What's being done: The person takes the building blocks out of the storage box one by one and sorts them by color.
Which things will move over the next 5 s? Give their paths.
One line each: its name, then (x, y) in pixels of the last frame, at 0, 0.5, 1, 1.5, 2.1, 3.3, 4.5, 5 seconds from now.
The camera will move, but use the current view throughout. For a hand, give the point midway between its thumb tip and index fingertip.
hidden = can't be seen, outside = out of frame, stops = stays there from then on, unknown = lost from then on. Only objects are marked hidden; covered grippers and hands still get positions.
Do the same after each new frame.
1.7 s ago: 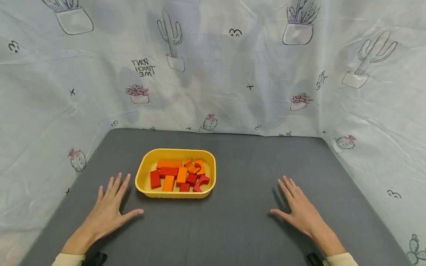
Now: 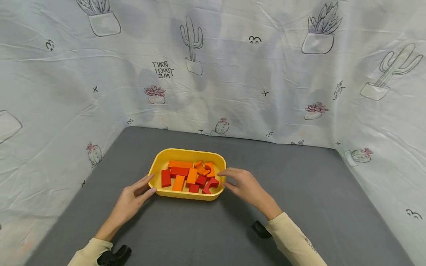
red arch block: (210, 185) (210, 185) (208, 187) (212, 176) (236, 159) (239, 169) stops
right hand: (218, 182) (208, 184) (209, 185) (211, 177) (236, 159) (240, 165) (200, 183) (200, 184)

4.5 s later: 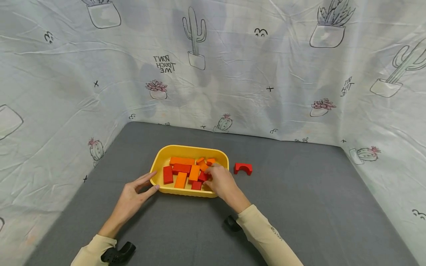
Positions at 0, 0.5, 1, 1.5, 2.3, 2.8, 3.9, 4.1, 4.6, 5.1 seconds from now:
red cube block: (203, 177) (204, 177) (206, 178) (213, 168) (259, 162) (258, 170) stops
right hand: (201, 181) (202, 182) (203, 181) (212, 169) (261, 163) (259, 170) (222, 173) (210, 179) (199, 188) (195, 188)

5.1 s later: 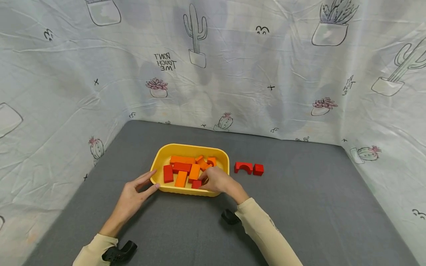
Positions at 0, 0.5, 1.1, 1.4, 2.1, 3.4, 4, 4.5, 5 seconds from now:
red cube block: (196, 184) (200, 183) (211, 175) (222, 167) (269, 164) (269, 171) stops
right hand: (196, 187) (198, 186) (210, 175) (221, 167) (269, 165) (271, 169) (259, 161) (213, 163) (187, 166)

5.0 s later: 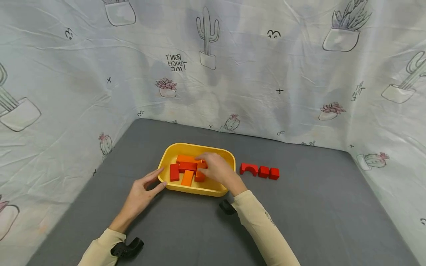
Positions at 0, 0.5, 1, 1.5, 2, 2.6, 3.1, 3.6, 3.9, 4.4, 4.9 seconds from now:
thick red rectangular block: (188, 167) (187, 167) (186, 166) (192, 163) (219, 158) (240, 158) (276, 163) (289, 169) (292, 174) stops
right hand: (194, 166) (188, 168) (186, 166) (190, 164) (218, 158) (242, 160) (279, 165) (293, 171) (295, 175) stops

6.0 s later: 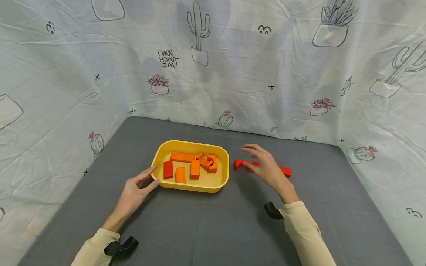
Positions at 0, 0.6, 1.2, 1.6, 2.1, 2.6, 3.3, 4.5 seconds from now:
flat red rectangular block: (168, 170) (168, 170) (168, 170) (168, 170) (167, 170) (169, 166) (192, 156) (284, 157)
right hand: (241, 158) (202, 161) (172, 163) (165, 166) (166, 167) (169, 164) (192, 156) (286, 159)

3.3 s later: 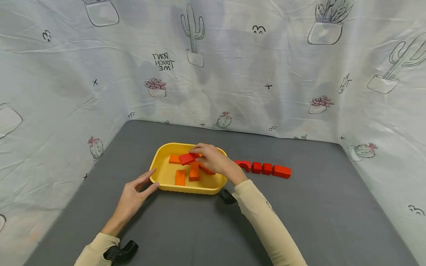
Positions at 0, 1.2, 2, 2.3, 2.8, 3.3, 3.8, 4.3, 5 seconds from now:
flat red rectangular block: (189, 158) (282, 157) (300, 176) stops
right hand: (189, 158) (284, 158) (303, 179) (303, 179) (301, 169) (278, 159) (252, 159) (205, 169) (175, 176)

